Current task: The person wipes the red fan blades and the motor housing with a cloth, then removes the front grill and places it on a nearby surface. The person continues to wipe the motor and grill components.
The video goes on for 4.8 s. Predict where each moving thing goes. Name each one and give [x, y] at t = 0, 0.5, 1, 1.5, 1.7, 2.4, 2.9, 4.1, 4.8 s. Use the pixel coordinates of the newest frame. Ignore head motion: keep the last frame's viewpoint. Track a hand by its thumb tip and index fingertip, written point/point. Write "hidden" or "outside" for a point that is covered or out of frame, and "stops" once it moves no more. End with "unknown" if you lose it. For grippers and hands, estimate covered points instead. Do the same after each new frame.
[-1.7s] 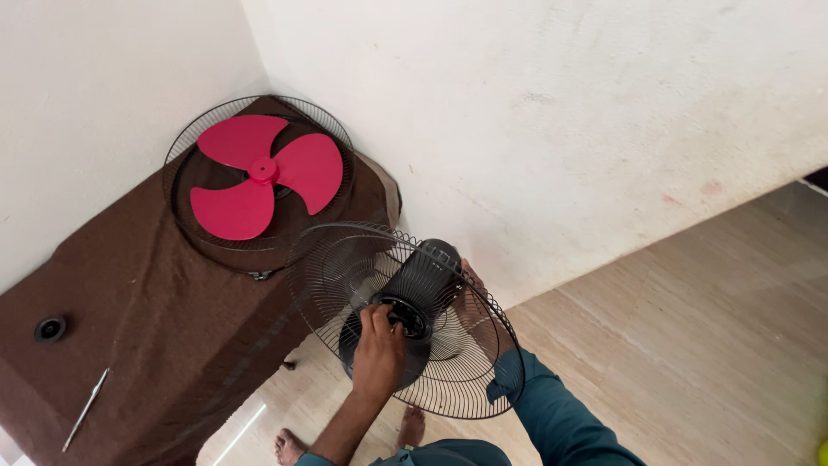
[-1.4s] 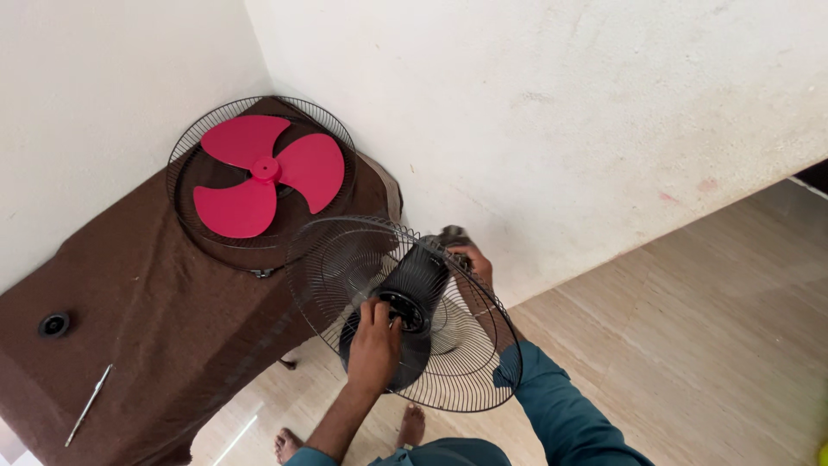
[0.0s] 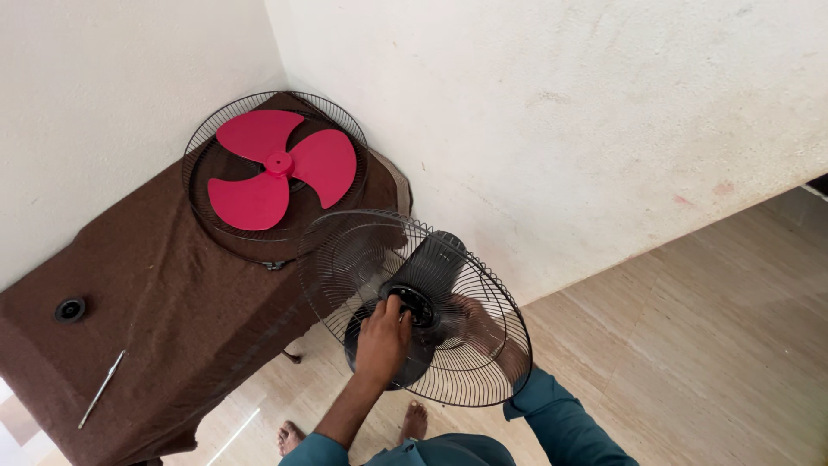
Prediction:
dirty gray cloth: [453, 317] [435, 256] [412, 245] [498, 278] [557, 305] [531, 341] [523, 337] stops
left hand: [407, 314]/[398, 309] [406, 317]/[396, 309] [406, 319]/[396, 314] [401, 324]/[384, 309] [409, 324]/[392, 301] [416, 320]/[403, 294] [416, 320]/[408, 297] [400, 295]/[398, 312] [396, 296]/[394, 307]
right hand: [445, 311]/[436, 305] [424, 269]/[417, 257] [405, 245]/[406, 249] [519, 270]/[506, 266] [590, 302]/[578, 297] [505, 341]/[530, 340] [510, 329]/[524, 335] stops

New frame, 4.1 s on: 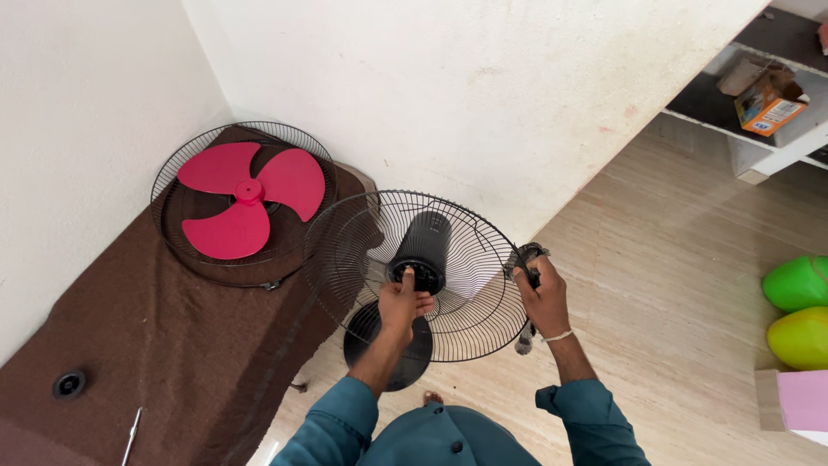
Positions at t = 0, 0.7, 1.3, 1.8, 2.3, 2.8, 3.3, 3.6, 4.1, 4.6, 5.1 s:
left hand: [410, 269]/[412, 286] [405, 273]/[405, 286] [433, 294]/[410, 268] [411, 274]/[395, 277] [428, 296]/[405, 272] [412, 275]/[414, 287] [431, 292]/[405, 268] [428, 286]/[404, 275] [417, 281]/[397, 287] [425, 283]/[403, 283] [433, 287]/[399, 272]

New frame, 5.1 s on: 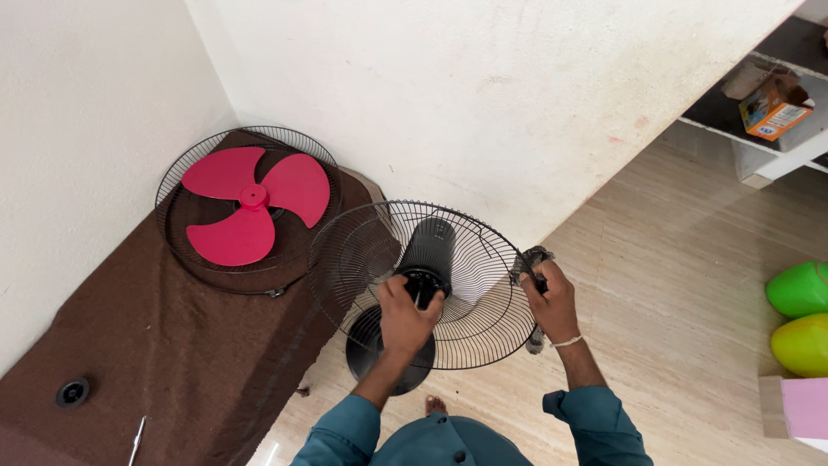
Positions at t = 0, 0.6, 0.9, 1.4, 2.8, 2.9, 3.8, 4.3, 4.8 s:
left hand: [439, 295]/[404, 280] [423, 282]/[411, 301] [427, 286]/[403, 294] [433, 299]/[410, 280] [441, 299]/[405, 281] [441, 302]/[407, 278] [437, 298]/[405, 290] [437, 302]/[409, 282] [434, 303]/[408, 280]

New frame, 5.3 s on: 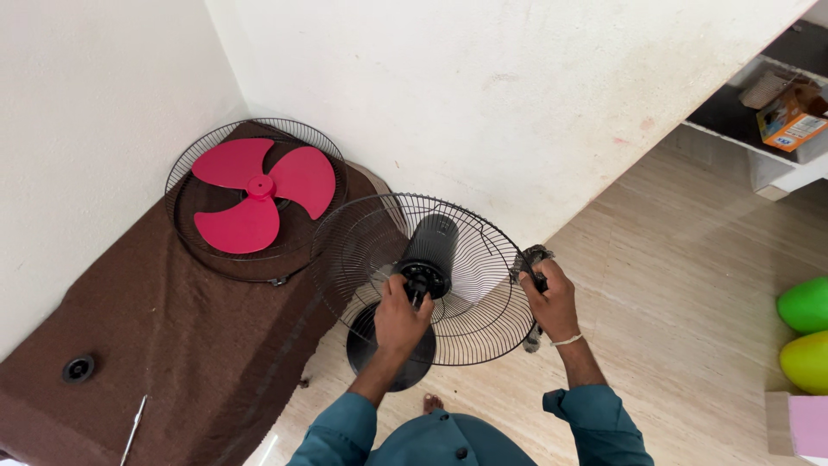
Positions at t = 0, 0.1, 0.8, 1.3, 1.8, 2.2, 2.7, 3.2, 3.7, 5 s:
dirty gray cloth: [532, 269] [534, 269] [557, 262] [602, 263] [361, 314] [348, 326] [423, 334] [411, 280] [416, 293] [448, 333]
black star-shaped lock nut: [415, 290] [411, 298] [334, 317] [250, 341] [196, 359] [174, 348] stops
left hand: [429, 297]/[404, 281] [426, 304]/[401, 287] [353, 320]/[331, 308] [261, 343]/[237, 336] [206, 366]/[176, 357] [241, 351]/[229, 337] [322, 322]/[292, 295] [341, 304]/[333, 289] [333, 302]/[332, 297] [336, 303]/[332, 298]
right hand: [522, 274]/[535, 277] [523, 275]/[535, 275] [544, 262]/[557, 270] [587, 272]/[610, 280] [357, 323]/[361, 316] [343, 326]/[340, 311] [425, 323]/[425, 310] [416, 307]/[408, 290] [421, 305]/[426, 282] [468, 320]/[468, 317]

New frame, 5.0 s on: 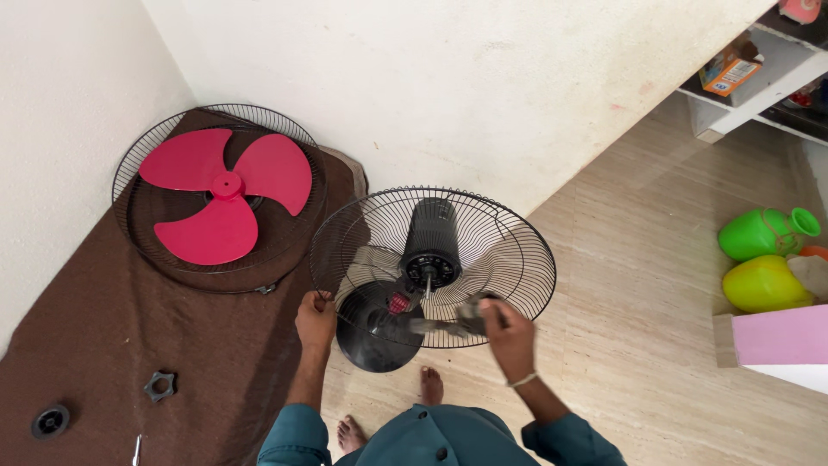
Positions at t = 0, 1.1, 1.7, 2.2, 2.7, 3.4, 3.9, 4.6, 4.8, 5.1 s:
black wire rear fan grill: [431, 268] [429, 275] [429, 285] [422, 301] [404, 312] [303, 319] [264, 318] [331, 333] [346, 333] [351, 368]
dirty gray cloth: [464, 320] [541, 328] [542, 340] [539, 348] [530, 362] [489, 284] [358, 366] [217, 358] [255, 451] [330, 350]
left hand: [332, 301]/[326, 296] [324, 305]/[325, 295] [320, 316]/[320, 305] [314, 337]/[315, 326] [301, 352]/[286, 336] outside/[190, 385] outside/[159, 410] outside/[215, 403] outside/[229, 399] outside/[219, 419]
right hand: [484, 305]/[482, 301] [545, 284]/[546, 277] [552, 291]/[555, 283] [546, 298]/[547, 291] [540, 299]/[543, 298] [476, 244]/[484, 234] [298, 410]/[240, 403] [223, 361]/[194, 364] outside [240, 272]/[216, 269]

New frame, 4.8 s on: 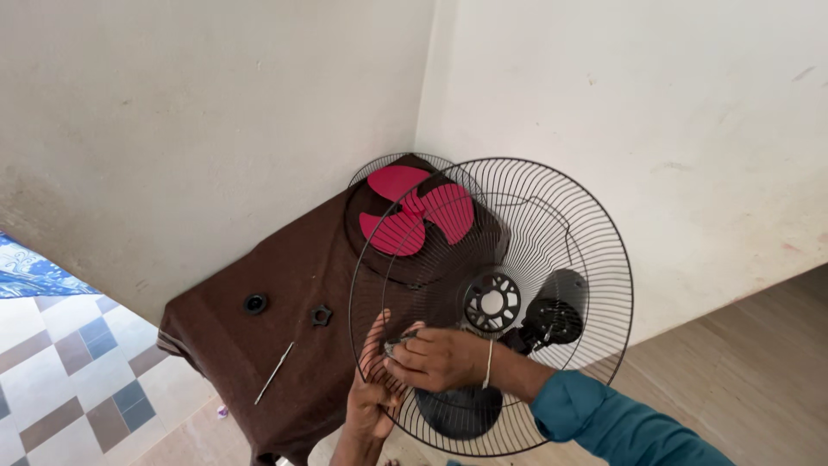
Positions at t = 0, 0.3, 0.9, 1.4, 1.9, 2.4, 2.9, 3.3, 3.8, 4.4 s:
black wire rear fan grill: [492, 303] [492, 316] [435, 300] [396, 281] [391, 278] [387, 274] [412, 251] [374, 257] [388, 224] [384, 212]
dirty gray cloth: [401, 344] [487, 296] [323, 351] [406, 291] [456, 300] [527, 320] [568, 365] [446, 403] [481, 372] [496, 360]
left hand: [389, 393]/[384, 317] [387, 404]/[382, 319] [312, 377]/[325, 309] [273, 356]/[296, 283] [270, 347]/[286, 280] [271, 341]/[285, 272] [323, 251]/[299, 235] [335, 230]/[367, 205] [322, 207]/[358, 176] [323, 196]/[356, 167]
right hand: [404, 371]/[388, 362] [461, 220]/[456, 209] [322, 370]/[308, 359] [410, 234]/[401, 219] [484, 251]/[486, 241] [531, 281]/[553, 278] [562, 314]/[578, 339] [437, 368]/[433, 386] [471, 357]/[469, 374] [490, 339]/[486, 354]

